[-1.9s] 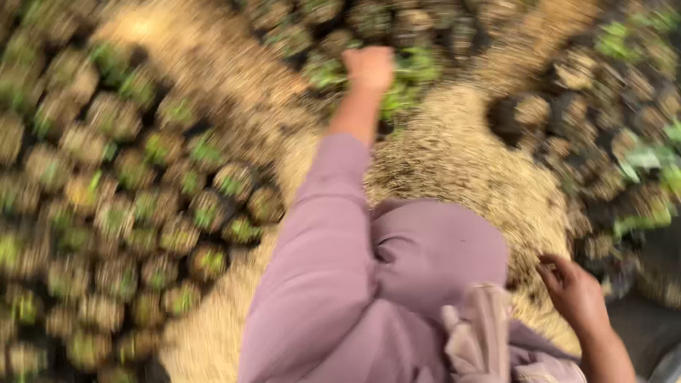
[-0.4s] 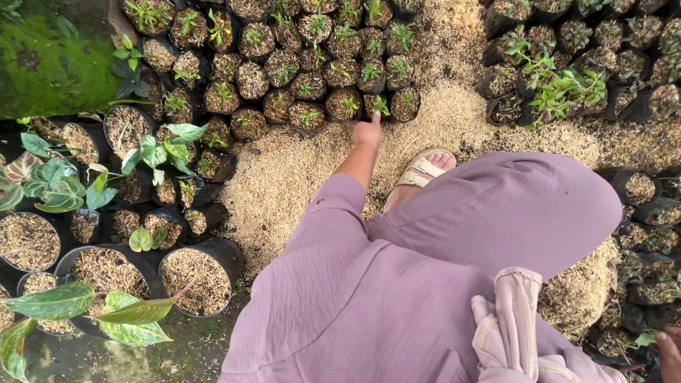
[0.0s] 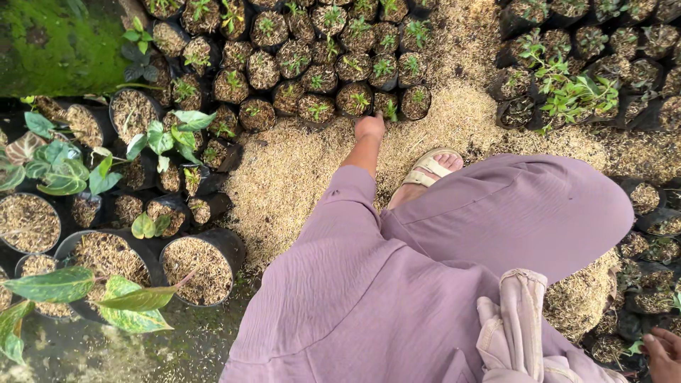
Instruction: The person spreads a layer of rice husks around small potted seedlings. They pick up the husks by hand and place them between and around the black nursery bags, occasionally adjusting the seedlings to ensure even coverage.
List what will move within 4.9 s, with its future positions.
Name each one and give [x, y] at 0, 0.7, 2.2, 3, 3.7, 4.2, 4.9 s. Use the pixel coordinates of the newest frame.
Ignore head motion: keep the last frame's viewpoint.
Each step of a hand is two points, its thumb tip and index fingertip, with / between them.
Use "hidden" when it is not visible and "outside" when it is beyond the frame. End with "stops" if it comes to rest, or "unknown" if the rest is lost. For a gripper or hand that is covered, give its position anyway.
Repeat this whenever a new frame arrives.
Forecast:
black nursery bag with green seedling: [354, 99] [354, 99] outside outside outside outside outside
left hand: [386, 101]/[373, 119] [356, 103]/[340, 118] outside/[676, 152] [676, 215]/[636, 218] [663, 241]/[637, 243] [669, 249]/[638, 247] [652, 260]/[635, 235]
right hand: [640, 312]/[651, 312] [636, 237]/[637, 232] [645, 234]/outside [634, 277]/outside [622, 273]/outside [613, 270]/outside [609, 274]/outside

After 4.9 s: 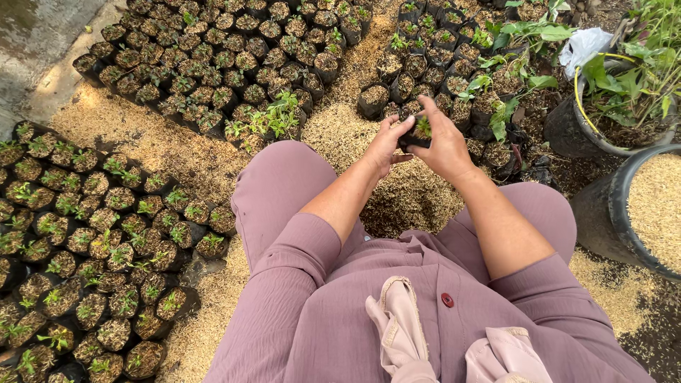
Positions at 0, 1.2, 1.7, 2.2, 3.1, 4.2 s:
black nursery bag with green seedling: [417, 132] [404, 129] [411, 150] [404, 146] [401, 154] [399, 147]
left hand: [410, 120]/[399, 118] [394, 115]/[400, 122] [404, 149]/[403, 142] [397, 142]/[393, 136] [390, 147]/[389, 137] [387, 141]/[381, 136]
right hand: [408, 151]/[423, 96] [417, 133]/[427, 97] [425, 145]/[421, 129] [416, 147]/[416, 129] [419, 150]/[414, 140] [408, 161]/[418, 129]

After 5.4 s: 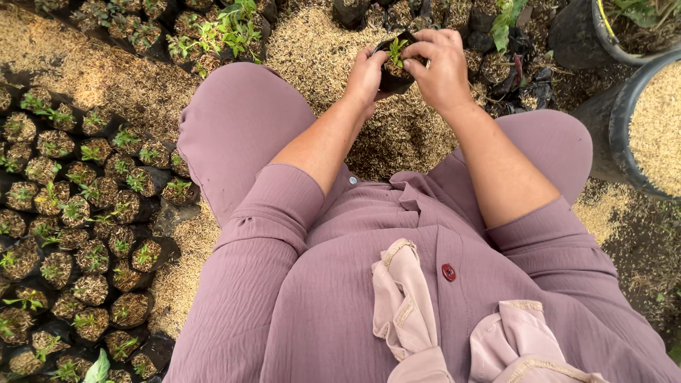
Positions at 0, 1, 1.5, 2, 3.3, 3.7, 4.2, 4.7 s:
black nursery bag with green seedling: [396, 63] [400, 52] [281, 154] [197, 226] [173, 209] [175, 211] [163, 214] [163, 214]
left hand: [385, 53]/[384, 51] [390, 39]/[381, 38] unknown
right hand: [407, 64]/[408, 55] [422, 40]/[422, 27] [448, 42]/[446, 33] [443, 57]/[439, 54] [430, 83]/[429, 80] [432, 83]/[431, 80] [429, 82]/[430, 79] [402, 95]/[401, 85]

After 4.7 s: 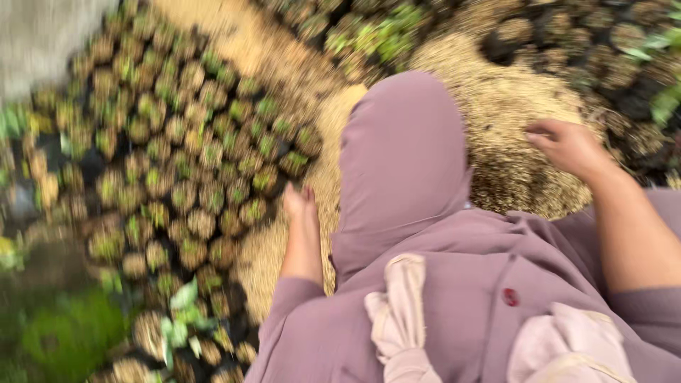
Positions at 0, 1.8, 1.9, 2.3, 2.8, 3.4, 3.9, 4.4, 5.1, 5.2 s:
black nursery bag with loose rim: [509, 38] [509, 38] [509, 38] [509, 38] [509, 38] [504, 49] [482, 35] [441, 42] [444, 30] [444, 30]
right hand: [528, 139]/[527, 129] [499, 179]/[498, 167] [501, 167]/[501, 156] [541, 135]/[538, 131] [526, 82]/[521, 95] [507, 103]/[497, 107] [501, 90]/[493, 80] [449, 98]/[441, 88] [539, 53]/[533, 64] [545, 51]/[538, 61]

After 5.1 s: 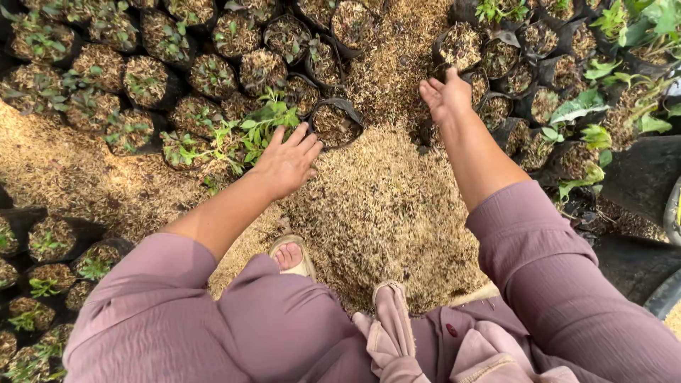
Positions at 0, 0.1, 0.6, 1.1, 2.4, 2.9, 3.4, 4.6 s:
black nursery bag topped with husks: [459, 46] [459, 46] [455, 47] [363, 92] [359, 83] stops
black nursery bag of soil and husks: [476, 85] [476, 85] [476, 85] [476, 85] [452, 77] [388, 55] stops
left hand: [317, 174]/[319, 142] [316, 175]/[319, 144] [312, 143]/[323, 129] [318, 136]/[319, 134] [361, 124]/[360, 90] [361, 126]/[360, 89] [357, 119]/[359, 85] [348, 113]/[352, 80]
right hand: [452, 65]/[445, 70] [458, 63]/[450, 67] [452, 71]/[443, 65] [390, 102]/[383, 92] [450, 97]/[443, 87] [401, 74]/[408, 61] [454, 123]/[451, 104] [479, 133]/[487, 127]

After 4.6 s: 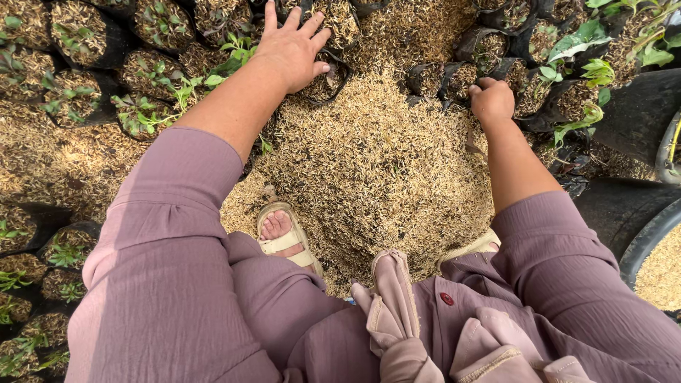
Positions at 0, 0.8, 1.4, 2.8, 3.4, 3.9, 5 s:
small black nursery bag of soil: [461, 82] [472, 84] [358, 79] stops
small black nursery bag with tiny sprout: [484, 49] [484, 49] [484, 49] [461, 36] [376, 33] [382, 36] [382, 36]
left hand: [327, 65]/[329, 26] [328, 65]/[330, 28] [329, 64]/[329, 26] [342, 100]/[354, 72] [336, 102]/[348, 79] [336, 102]/[348, 79] [365, 70]/[362, 20]
right hand: [470, 81]/[478, 74] [501, 84]/[493, 82] [374, 59]/[368, 59] [447, 50]/[494, 13] [377, 53]/[383, 8] outside outside

